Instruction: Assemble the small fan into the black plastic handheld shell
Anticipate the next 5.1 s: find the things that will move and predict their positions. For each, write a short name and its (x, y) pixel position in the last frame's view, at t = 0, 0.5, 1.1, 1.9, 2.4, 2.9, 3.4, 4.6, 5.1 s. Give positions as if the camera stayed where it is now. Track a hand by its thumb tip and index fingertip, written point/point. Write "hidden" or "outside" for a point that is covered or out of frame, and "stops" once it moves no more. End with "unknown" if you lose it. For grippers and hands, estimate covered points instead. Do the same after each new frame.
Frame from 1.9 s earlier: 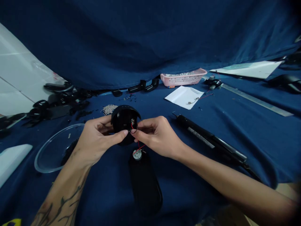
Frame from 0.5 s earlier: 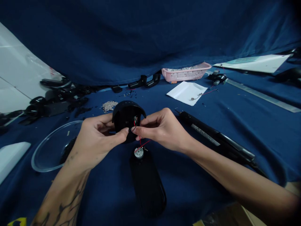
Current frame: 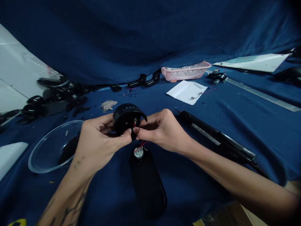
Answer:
black shell half with circuit board: (127, 120) (116, 117) (110, 116) (122, 133) (126, 138) (124, 139) (126, 139) (125, 137) (125, 137)
black shell half with fan motor: (148, 181) (148, 181) (148, 181) (152, 142) (147, 172) (154, 172) (151, 171) (150, 168) (154, 169)
left hand: (133, 130)/(134, 122) (122, 119)/(120, 117) (129, 128)/(121, 107) (124, 116)/(129, 135) (133, 122)/(132, 140) (131, 122)/(131, 139) (136, 126)/(128, 141) (130, 117)/(133, 138) (128, 118)/(130, 140)
right hand: (136, 131)/(144, 139) (141, 127)/(141, 127) (125, 125)/(130, 130) (141, 133)/(139, 140) (136, 136)/(133, 144) (136, 137)/(131, 141) (136, 137)/(135, 145) (138, 136)/(129, 134) (139, 136)/(133, 138)

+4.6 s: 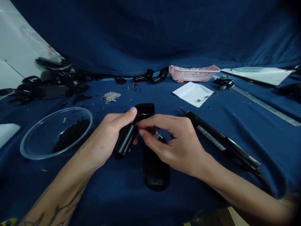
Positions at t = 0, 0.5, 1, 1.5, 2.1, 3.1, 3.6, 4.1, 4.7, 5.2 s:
black shell half with fan motor: (156, 166) (159, 167) (153, 168) (147, 164) (142, 160) (138, 160) (136, 159) stops
left hand: (140, 109)/(139, 132) (138, 110)/(137, 134) (144, 115)/(140, 136) (141, 107)/(138, 126) (140, 104)/(139, 123) (137, 105)/(133, 133) (137, 104)/(136, 130) (136, 108)/(135, 131) (139, 108)/(135, 132) (139, 110)/(135, 133)
right hand: (147, 131)/(138, 128) (148, 131)/(142, 132) (147, 133)/(140, 137) (146, 127)/(142, 125) (146, 126)/(140, 123) (146, 128)/(139, 127) (147, 127)/(140, 127) (148, 127)/(138, 129) (146, 130)/(136, 131) (146, 131)/(136, 132)

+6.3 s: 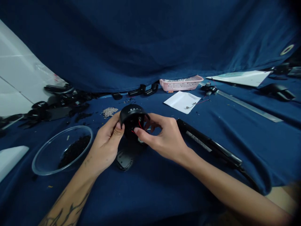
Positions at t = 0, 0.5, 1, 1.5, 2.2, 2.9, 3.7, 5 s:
black shell half with circuit board: (133, 121) (134, 122) (135, 124) (121, 123) (116, 123) (124, 130) (124, 133) (120, 132)
black shell half with fan motor: (129, 153) (129, 153) (129, 153) (129, 153) (147, 136) (154, 134) (149, 138) (129, 137)
left hand: (127, 121)/(133, 111) (135, 130)/(136, 120) (135, 134)/(134, 119) (128, 133)/(122, 105) (129, 130)/(113, 105) (127, 132)/(122, 115) (127, 137)/(123, 118) (120, 141)/(125, 115)
right hand: (138, 128)/(139, 125) (138, 130)/(142, 128) (138, 131)/(143, 132) (141, 142)/(148, 156) (143, 141)/(146, 146) (143, 149)/(149, 140) (138, 157)/(149, 146) (124, 155)/(126, 135)

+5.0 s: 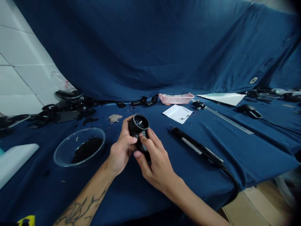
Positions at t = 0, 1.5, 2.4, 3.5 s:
black shell half with circuit board: (135, 132) outside outside (97, 218)
black shell half with fan motor: (143, 135) outside outside (110, 212)
black electric screwdriver: (197, 146) (197, 146) (197, 146) (182, 123)
left hand: (137, 138)/(138, 119) (180, 204)/(180, 176) (160, 214)/(177, 188) (117, 208)/(113, 192)
right hand: (136, 150)/(138, 134) outside/(193, 203) outside/(177, 188) (185, 132)/(173, 114)

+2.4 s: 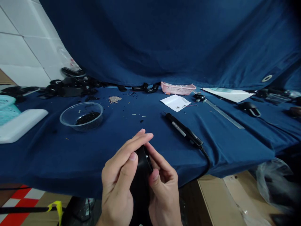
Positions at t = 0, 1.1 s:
black shell half with circuit board: (137, 179) (90, 158)
black shell half with fan motor: (145, 176) (100, 156)
black electric screwdriver: (183, 129) (169, 102)
left hand: (130, 151)/(146, 139) (105, 156)/(103, 145)
right hand: (151, 174)/(150, 145) (170, 110)/(161, 93)

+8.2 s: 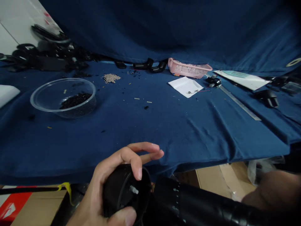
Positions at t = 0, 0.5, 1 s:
black shell half with circuit board: (117, 193) (108, 195) (74, 187)
black shell half with fan motor: (136, 195) (126, 198) (86, 185)
left hand: (137, 206)/(136, 181) (125, 210)/(135, 176) (77, 180)/(89, 162)

